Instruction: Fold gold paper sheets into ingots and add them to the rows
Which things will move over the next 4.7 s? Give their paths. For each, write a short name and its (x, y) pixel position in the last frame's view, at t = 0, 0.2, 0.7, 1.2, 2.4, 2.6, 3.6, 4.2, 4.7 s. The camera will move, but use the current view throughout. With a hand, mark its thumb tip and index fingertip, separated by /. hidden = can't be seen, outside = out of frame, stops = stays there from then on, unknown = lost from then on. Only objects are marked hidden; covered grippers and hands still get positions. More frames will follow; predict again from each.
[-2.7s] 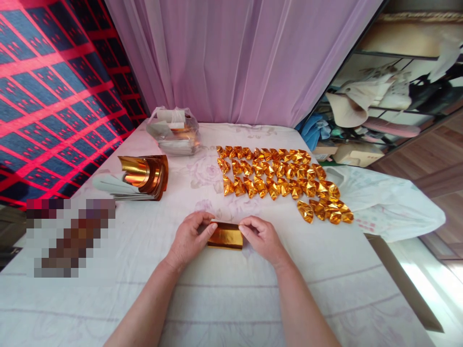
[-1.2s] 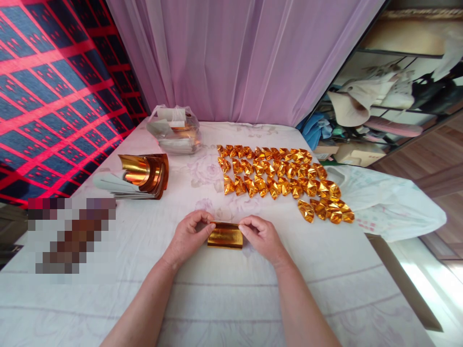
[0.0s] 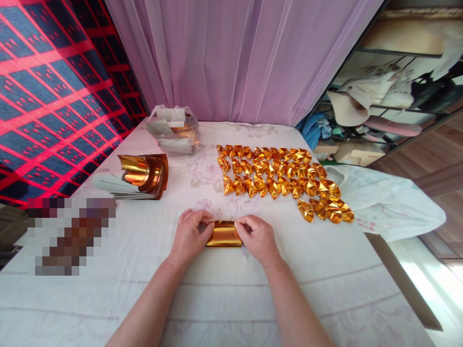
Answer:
left hand: (211, 223)/(212, 219) (210, 224)/(212, 221) (210, 223)/(213, 223) (210, 223)/(213, 221) (210, 223)/(215, 227) (211, 224)/(217, 227) (212, 229)/(216, 227) (214, 232)/(215, 226) (215, 234)/(215, 226)
right hand: (239, 223)/(237, 228) (237, 223)/(236, 228) (238, 223)/(238, 229) (237, 223)/(238, 228) (238, 223)/(235, 223) (237, 223)/(233, 224) (233, 228)/(231, 225) (232, 231)/(231, 224) (232, 234)/(231, 225)

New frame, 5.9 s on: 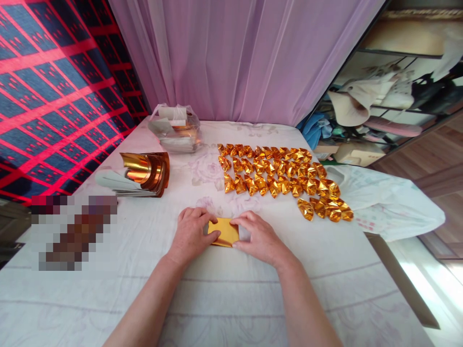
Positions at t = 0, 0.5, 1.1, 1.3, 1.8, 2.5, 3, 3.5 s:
right hand: (237, 243)/(229, 225) (245, 244)/(230, 229) (248, 243)/(231, 230) (247, 238)/(232, 229) (238, 236)/(236, 237) (238, 240)/(240, 239) (241, 242)/(240, 240) (236, 239)/(232, 240)

